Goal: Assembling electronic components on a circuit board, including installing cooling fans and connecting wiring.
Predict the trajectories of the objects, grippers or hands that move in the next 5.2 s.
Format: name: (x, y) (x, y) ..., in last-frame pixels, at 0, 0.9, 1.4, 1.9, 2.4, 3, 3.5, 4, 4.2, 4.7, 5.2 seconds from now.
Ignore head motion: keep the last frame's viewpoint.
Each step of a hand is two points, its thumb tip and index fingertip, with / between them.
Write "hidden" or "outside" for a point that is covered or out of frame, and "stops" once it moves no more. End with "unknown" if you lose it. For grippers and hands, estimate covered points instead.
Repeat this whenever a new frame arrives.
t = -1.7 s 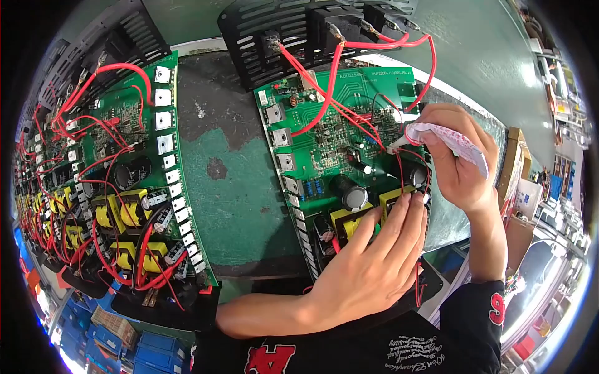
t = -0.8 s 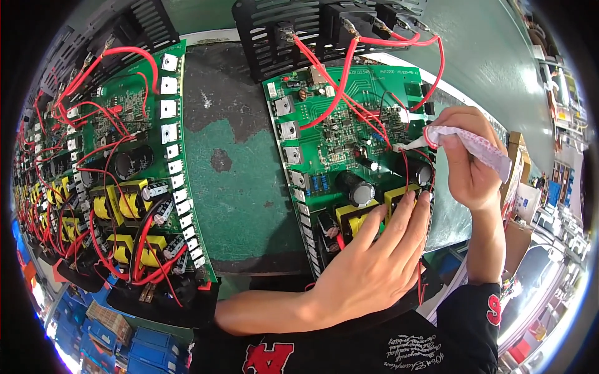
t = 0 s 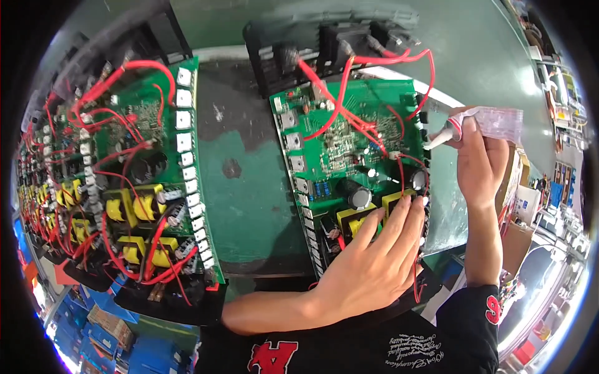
white and pink glue tube: (475, 124) (481, 179) stops
large green circuit board with four yellow transformers: (356, 164) (354, 159) (352, 167) (412, 177) hidden hidden (28, 193) hidden hidden hidden hidden
left hand: (416, 264)/(417, 218) (311, 267)/(314, 250) (325, 269)/(318, 247) (193, 332)/(192, 319) (205, 348)/(216, 349) (166, 362)/(175, 362) (141, 371)/(145, 366) (282, 338)/(284, 336) (294, 311)/(295, 310) (353, 292)/(349, 291) (299, 258)/(295, 259)
right hand: (466, 126)/(455, 118) (407, 248)/(407, 236) (399, 247)/(381, 223) (441, 253)/(425, 239) unknown

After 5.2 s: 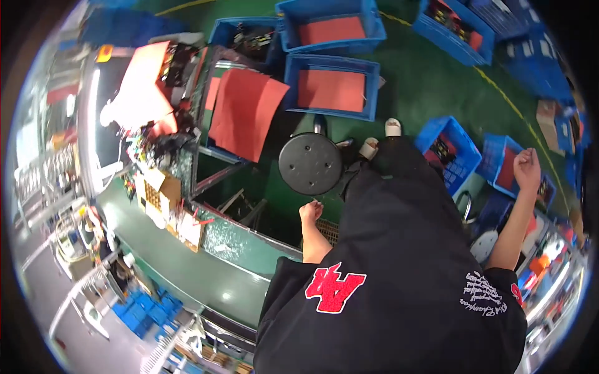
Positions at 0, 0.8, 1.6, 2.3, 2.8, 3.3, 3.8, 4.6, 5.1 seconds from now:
pink foam sheet: (142, 73) (142, 73) (142, 73) (142, 73) (142, 73) (142, 73) (152, 74) (132, 112) (135, 111)
left hand: (315, 200)/(317, 203) (309, 185)/(313, 187) (358, 235)/(362, 233) (352, 226)/(358, 225) (365, 221)/(369, 221) (333, 220)/(340, 220) (229, 208)/(235, 213) (212, 190)/(216, 194) (206, 186)/(209, 189)
right hand: (533, 147)/(532, 148) (454, 179)/(455, 182) (449, 79)/(452, 83) (445, 100)/(449, 103) (397, 78)/(404, 84) (213, 51)/(215, 50) (164, 58)/(165, 55) (137, 124)/(137, 120) (143, 119)/(142, 115)

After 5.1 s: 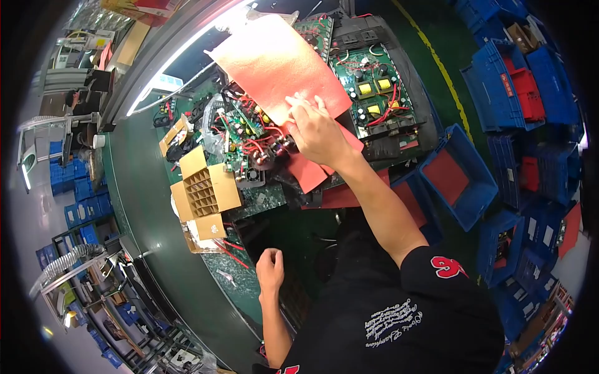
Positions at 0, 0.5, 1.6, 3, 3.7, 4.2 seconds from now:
pink foam sheet: (279, 69) (286, 59) (279, 74) (275, 82) (274, 87) (282, 87)
left hand: (280, 249)/(278, 250) (309, 103)/(293, 83) (264, 226)/(246, 217) (293, 347)/(293, 349) (291, 340)/(292, 339) (298, 340)/(298, 339)
right hand: (292, 122)/(295, 113) (300, 131)/(296, 108) (303, 139)/(301, 130) (305, 146)/(301, 137) (311, 148)/(307, 138) (318, 144)/(312, 134)

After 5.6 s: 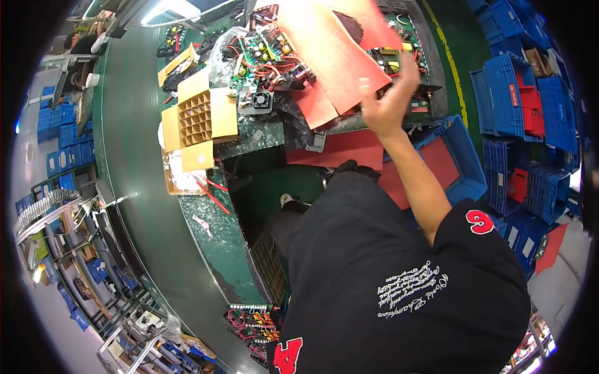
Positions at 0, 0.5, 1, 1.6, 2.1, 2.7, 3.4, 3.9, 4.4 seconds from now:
pink foam sheet: (360, 19) (380, 10) (380, 10) (370, 13) (352, 5) (327, 5) outside outside (374, 16)
left hand: (297, 296)/(300, 295) (300, 284)/(304, 284) (290, 282)/(294, 282) (264, 291)/(270, 293) (268, 303)/(273, 302) (296, 306)/(299, 301) (353, 283)/(357, 283) (334, 285)/(327, 283) (331, 281)/(332, 280)
right hand: (370, 78)/(404, 57) (423, 81)/(409, 84) (432, 52)/(445, 50) (408, 37)/(430, 40) (342, 45)/(353, 18) (345, 50)/(346, 32) (362, 24)/(365, 7) (382, 13)/outside (261, 161)/(262, 153)

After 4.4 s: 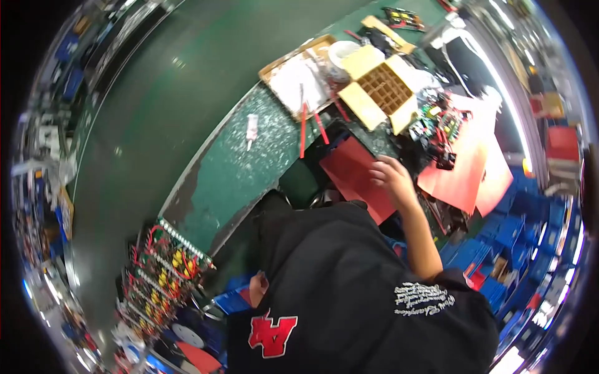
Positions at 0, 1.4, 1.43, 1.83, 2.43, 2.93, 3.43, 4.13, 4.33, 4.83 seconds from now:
small green circuit board with cooling fan: hidden (486, 136) (487, 136) (357, 124) (220, 178) (230, 194) stops
left hand: (261, 276)/(262, 276) (250, 230)/(250, 238) (250, 226)/(250, 233) (267, 165)/(294, 168) (200, 168)/(197, 164) (210, 197)/(196, 196) (241, 202)/(226, 203) (235, 207)/(226, 208) stops
right hand: (383, 163)/(379, 156) (509, 145)/(504, 155) (511, 146)/(505, 154) (433, 148)/(440, 133) (253, 198)/(253, 178) (263, 219)/(261, 201) (256, 182)/(255, 176) (247, 192)/(249, 191) stops

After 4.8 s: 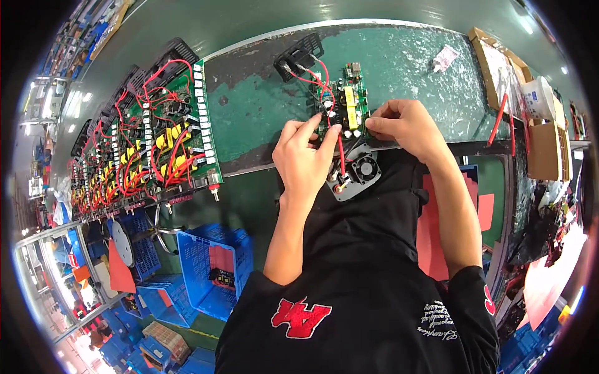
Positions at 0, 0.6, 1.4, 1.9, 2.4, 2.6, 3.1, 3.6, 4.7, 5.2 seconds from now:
small green circuit board with cooling fan: (346, 108) (348, 107) (347, 107) (345, 108) (343, 108) (349, 109) (339, 105) (339, 104) (349, 101) (360, 91)
red-handled brush: (499, 116) (499, 116) (499, 116) (499, 116) (499, 116) (499, 116) (499, 116) (499, 116) (531, 88) (462, 129)
left hand: (339, 128)/(321, 115) (339, 128)/(323, 115) (339, 131)/(325, 118) (337, 130)/(323, 117) (337, 130)/(323, 117) (338, 130)/(325, 117) (332, 129)/(319, 117) (357, 139)/(325, 125) (365, 129)/(343, 121) (370, 119)/(350, 117)
right hand: (374, 119)/(376, 122) (373, 108)/(376, 111) (371, 86)/(373, 93) (369, 97)/(374, 100) (370, 116)/(372, 115) (376, 123)/(375, 115) (369, 122)/(372, 112) (475, 138)/(500, 124) (533, 85)/(534, 92) (500, 155)/(491, 145)

